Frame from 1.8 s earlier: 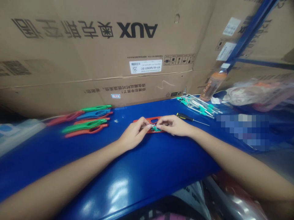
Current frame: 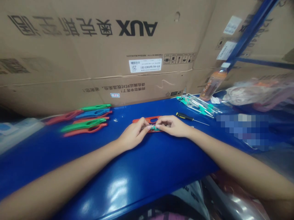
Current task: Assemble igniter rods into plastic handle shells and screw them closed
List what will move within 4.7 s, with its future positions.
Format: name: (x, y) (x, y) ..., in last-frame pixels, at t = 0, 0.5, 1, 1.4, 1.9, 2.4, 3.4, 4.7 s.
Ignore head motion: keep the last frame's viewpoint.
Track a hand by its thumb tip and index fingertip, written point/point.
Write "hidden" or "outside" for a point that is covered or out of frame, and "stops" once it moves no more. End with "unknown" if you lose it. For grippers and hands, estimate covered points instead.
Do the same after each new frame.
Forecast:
right hand: (156, 127)/(156, 129) (155, 128)/(156, 130) (155, 128)/(156, 130) (155, 128)/(156, 130) (155, 127)/(156, 129) (155, 127)/(156, 129) (156, 127)/(156, 129) (162, 136)/(153, 125)

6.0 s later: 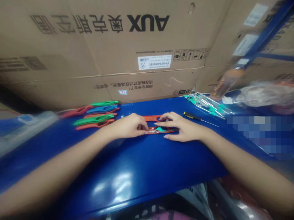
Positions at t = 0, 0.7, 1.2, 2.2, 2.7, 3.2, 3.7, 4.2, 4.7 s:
red handle shell cover half: (153, 118) (153, 118) (153, 118) (153, 118) (153, 118) (154, 118) (155, 118) (155, 125) (156, 128)
left hand: (149, 133)/(150, 134) (148, 134)/(147, 134) (153, 134)/(157, 132) (145, 133)/(148, 132) (144, 133)/(147, 133) (144, 132)/(144, 130) (148, 117)/(150, 117) (151, 131)/(152, 128) (150, 133)/(151, 129)
right hand: (166, 138)/(155, 125) (164, 144)/(153, 133) (169, 130)/(168, 131) (173, 130)/(171, 128) (171, 130)/(174, 130) (170, 122)/(168, 121) (168, 119)/(168, 119) (164, 126)/(160, 121) (164, 131)/(161, 126)

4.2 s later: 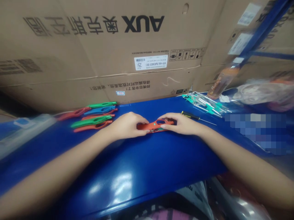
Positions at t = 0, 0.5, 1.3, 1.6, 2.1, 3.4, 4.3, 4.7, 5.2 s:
red handle shell base half: (154, 131) (154, 131) (155, 128) (154, 127) (153, 129) (146, 118) (151, 129) (152, 128) (153, 125)
red handle shell cover half: (153, 125) (154, 128) (154, 125) (154, 125) (153, 126) (146, 116) (151, 127) (152, 126) (153, 122)
metal igniter rod with green trigger: (160, 130) (159, 127) hidden hidden hidden (165, 113) (157, 128) (157, 126) (161, 123)
small green collar: hidden hidden hidden hidden hidden (174, 112) (167, 125) (167, 123) (171, 120)
left hand: (149, 132)/(150, 129) (148, 133)/(149, 129) (152, 129)/(151, 127) (155, 130)/(150, 132) (158, 132)/(159, 131) (144, 120)/(146, 119) (154, 132)/(150, 135) (155, 131)/(155, 125) (152, 128)/(150, 124)
right hand: (162, 126)/(158, 121) (162, 131)/(159, 126) (164, 128)/(162, 126) (163, 124)/(163, 125) (162, 130)/(158, 127) (175, 115)/(172, 112) (167, 127)/(166, 127) (166, 126)/(166, 125) (169, 122)/(169, 122)

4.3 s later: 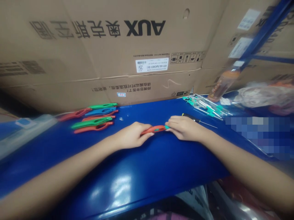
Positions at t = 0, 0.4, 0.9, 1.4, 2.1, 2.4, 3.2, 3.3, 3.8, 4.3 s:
red handle shell base half: (151, 131) (153, 130) (154, 127) (154, 129) (160, 129) stops
red handle shell cover half: (151, 129) (153, 128) (154, 125) (154, 127) (159, 127) stops
metal igniter rod with green trigger: (158, 130) (158, 128) (162, 125) (161, 128) (181, 126) stops
small green collar: (167, 127) (168, 125) (172, 122) (173, 126) (176, 126) stops
black and yellow screwdriver: (191, 117) (191, 117) hidden hidden (187, 114) (188, 108) (184, 105) stops
left hand: (155, 134)/(151, 137) (156, 133)/(155, 127) (152, 130)/(150, 126) (152, 132)/(152, 125) (127, 115)/(128, 116) (131, 115)/(130, 116) (157, 127)/(156, 128) (157, 128)/(156, 128) (157, 129)/(156, 130) (158, 130)/(156, 130)
right hand: (167, 129)/(166, 129) (166, 128)/(166, 128) (170, 124)/(170, 124) (172, 128)/(174, 128) (181, 118)/(185, 115) (182, 110)/(187, 110) (179, 105)/(184, 97) stops

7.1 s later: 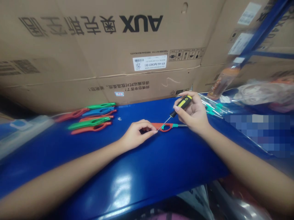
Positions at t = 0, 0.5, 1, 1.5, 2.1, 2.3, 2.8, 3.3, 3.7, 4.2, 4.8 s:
metal igniter rod with green trigger: (181, 126) (181, 126) (181, 126) (181, 126) (181, 126) (181, 126) (181, 126) (180, 126) (178, 127) (196, 120) (195, 120)
black and yellow screwdriver: (182, 105) (181, 106) (182, 105) (182, 104) (182, 104) (182, 104) (181, 105) (170, 102) (162, 96) (161, 105) (156, 109)
tiny metal screw: (158, 131) (158, 131) (157, 131) (157, 129) (156, 128) (155, 129) (157, 128) (153, 125) (148, 127) hidden hidden
left hand: (157, 132)/(157, 132) (157, 132)/(156, 133) (157, 133)/(156, 133) (156, 131)/(155, 131) (155, 128)/(155, 129) (154, 128)/(155, 127) (156, 131)/(156, 130) (156, 130)/(154, 126) (153, 134)/(153, 127) (155, 137)/(157, 130) (155, 137)/(156, 132)
right hand: (174, 108)/(181, 97) (174, 108)/(180, 97) (175, 107)/(181, 97) (176, 106)/(181, 96) (176, 106)/(181, 96) (176, 106)/(181, 96) (174, 108)/(180, 98) (163, 109)/(167, 91) (153, 103)/(156, 86) (154, 113)/(155, 97) (153, 120)/(149, 96)

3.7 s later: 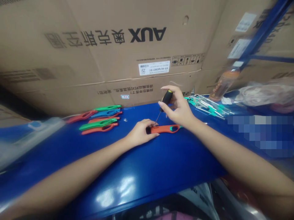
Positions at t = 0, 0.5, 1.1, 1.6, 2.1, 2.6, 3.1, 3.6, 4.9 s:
metal igniter rod with green trigger: (181, 126) (198, 120) stops
black and yellow screwdriver: (167, 98) (166, 107) (162, 110) (163, 110) (165, 115) (160, 112) (165, 112) (162, 113) (166, 117)
left hand: (158, 134)/(157, 127) (159, 137)/(162, 130) stops
right hand: (159, 104)/(161, 89) (160, 113)/(160, 99) (159, 120)/(155, 99) (161, 113)/(155, 101) (159, 117)/(156, 106) (164, 111)/(153, 101) (158, 115)/(157, 106) (166, 112)/(154, 100) (159, 118)/(154, 107)

